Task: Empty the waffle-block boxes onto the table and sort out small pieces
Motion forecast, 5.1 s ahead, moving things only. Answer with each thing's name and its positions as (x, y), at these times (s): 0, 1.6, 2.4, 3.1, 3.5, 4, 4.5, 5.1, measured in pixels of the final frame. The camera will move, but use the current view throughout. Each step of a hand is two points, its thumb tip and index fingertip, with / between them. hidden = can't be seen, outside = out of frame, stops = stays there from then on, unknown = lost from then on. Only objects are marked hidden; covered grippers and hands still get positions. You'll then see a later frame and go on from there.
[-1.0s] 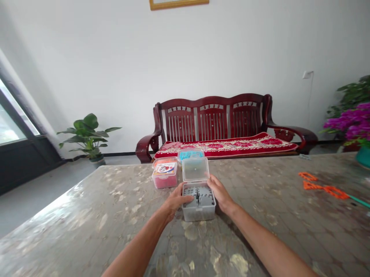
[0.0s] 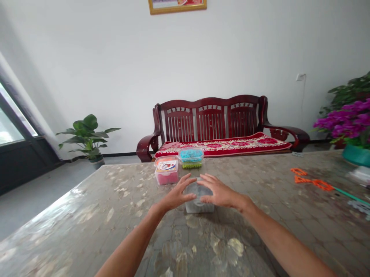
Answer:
clear box of grey blocks: (199, 199) (223, 164) (220, 158) (220, 158) (220, 156) (219, 159) stops
pink box with picture label: (167, 172) hidden (219, 178) (243, 165) (243, 164) (243, 162) (235, 158) (236, 159)
right hand: (199, 203)/(196, 183) (230, 169)/(221, 157) (240, 167)/(238, 165) (249, 169)/(253, 161) (250, 169)/(254, 161) (240, 164)/(245, 158) (235, 160)/(238, 154) (228, 182)/(227, 177)

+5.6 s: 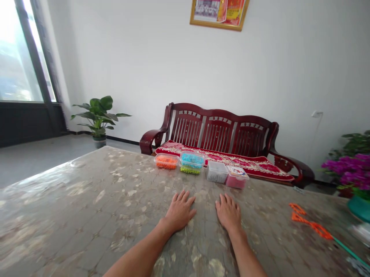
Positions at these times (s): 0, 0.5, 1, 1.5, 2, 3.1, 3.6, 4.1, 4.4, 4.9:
clear lidded tub for blue blocks: (192, 160) (192, 160) (192, 160) (192, 160) (192, 160) hidden hidden (193, 164) (204, 184) (207, 203)
blue waffle blocks: (192, 160) (192, 160) (192, 160) (192, 160) (192, 160) hidden hidden (193, 164) (204, 184) (206, 202)
left hand: (195, 211)/(195, 199) (196, 209)/(197, 198) (196, 208)/(198, 197) (195, 208)/(199, 204) (198, 206)/(194, 211) unknown
right hand: (218, 203)/(220, 196) (219, 203)/(220, 197) (202, 203)/(198, 195) (198, 203)/(195, 196) (194, 205)/(195, 197) (199, 202)/(195, 196) (202, 201)/(198, 191) (206, 193)/(205, 185) (216, 186)/(214, 182) (216, 186)/(212, 186)

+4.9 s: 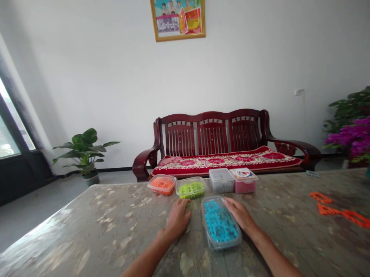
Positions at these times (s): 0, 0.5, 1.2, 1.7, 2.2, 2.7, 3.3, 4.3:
clear lidded tub for blue blocks: (220, 222) (214, 224) (212, 217) (208, 219) (212, 217) (208, 218) (212, 211) (211, 211)
blue waffle blocks: (220, 222) (214, 224) (209, 215) (207, 220) (208, 219) (206, 220) (210, 212) (210, 211)
left hand: (187, 214)/(191, 201) (196, 208)/(196, 200) (196, 223)/(197, 204) (221, 243)/(198, 201) (219, 233)/(199, 201) (219, 235)/(194, 196) (219, 235)/(210, 212) (217, 232)/(215, 224)
right hand: (225, 200)/(221, 200) (221, 201)/(217, 199) (205, 237)/(200, 225) (213, 224)/(208, 210) (210, 230)/(203, 220) (213, 224)/(206, 217) (215, 222)/(214, 227) (215, 225)/(216, 235)

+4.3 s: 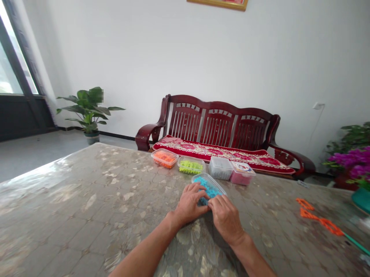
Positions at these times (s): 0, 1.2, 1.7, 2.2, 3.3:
left hand: (209, 208)/(209, 201) (201, 203)/(203, 182) (199, 201)/(193, 175) unknown
right hand: (211, 201)/(210, 209) (209, 200)/(208, 207) (223, 186)/(220, 191) (237, 191)/(234, 194) unknown

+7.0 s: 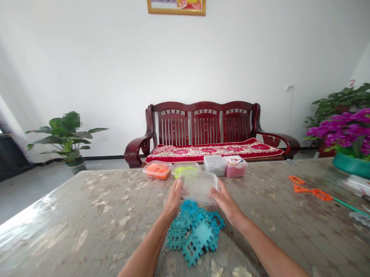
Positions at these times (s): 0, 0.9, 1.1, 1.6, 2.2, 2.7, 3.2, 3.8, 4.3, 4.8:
clear lidded tub for blue blocks: (198, 188) (196, 191) (199, 195) (204, 198) (228, 186) (260, 190) (269, 193) stops
blue waffle blocks: (195, 230) (195, 230) (195, 230) (195, 230) (195, 230) (197, 236) (187, 228) (184, 230) stops
clear lidded tub for green blocks: (186, 170) (186, 170) (186, 170) (186, 170) (186, 170) (186, 170) (186, 170) (188, 171) (193, 180) (201, 198)
lime green waffle blocks: (186, 171) (186, 171) (186, 171) (186, 171) (186, 171) (186, 171) (186, 171) (188, 172) (193, 181) (201, 199)
left hand: (182, 178)/(185, 177) (177, 176)/(185, 178) (180, 179)/(186, 181) (185, 181)/(191, 185) (185, 186)/(189, 185) (218, 235)/(216, 203) (194, 245)/(202, 212) (186, 186)/(191, 161) (190, 190)/(198, 172) (203, 207)/(206, 188)
right hand: (211, 187)/(211, 178) (209, 196)/(210, 180) (215, 185)/(209, 182) (220, 181)/(215, 190) (230, 183)/(230, 174) (239, 191)/(232, 182) (219, 198)/(211, 193) (221, 197)/(213, 195) (220, 194)/(214, 183) (214, 199)/(209, 194)

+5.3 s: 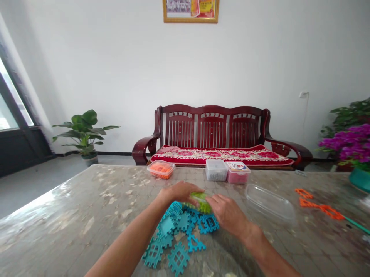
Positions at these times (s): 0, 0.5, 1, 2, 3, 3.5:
clear lidded tub for green blocks: (198, 202) (195, 204) (195, 202) (202, 197) (195, 185) (191, 181)
lime green waffle blocks: (199, 202) (195, 204) (192, 203) (201, 196) (199, 216) (199, 216)
left hand: (198, 208)/(205, 193) (198, 211)/(203, 194) (199, 205)/(197, 183) (194, 180)/(195, 182) (178, 182)/(175, 168) unknown
right hand: (214, 205)/(207, 205) (209, 207)/(206, 212) (208, 199)/(204, 203) (224, 184)/(222, 186) (224, 185)/(226, 188) (213, 194)/(211, 196)

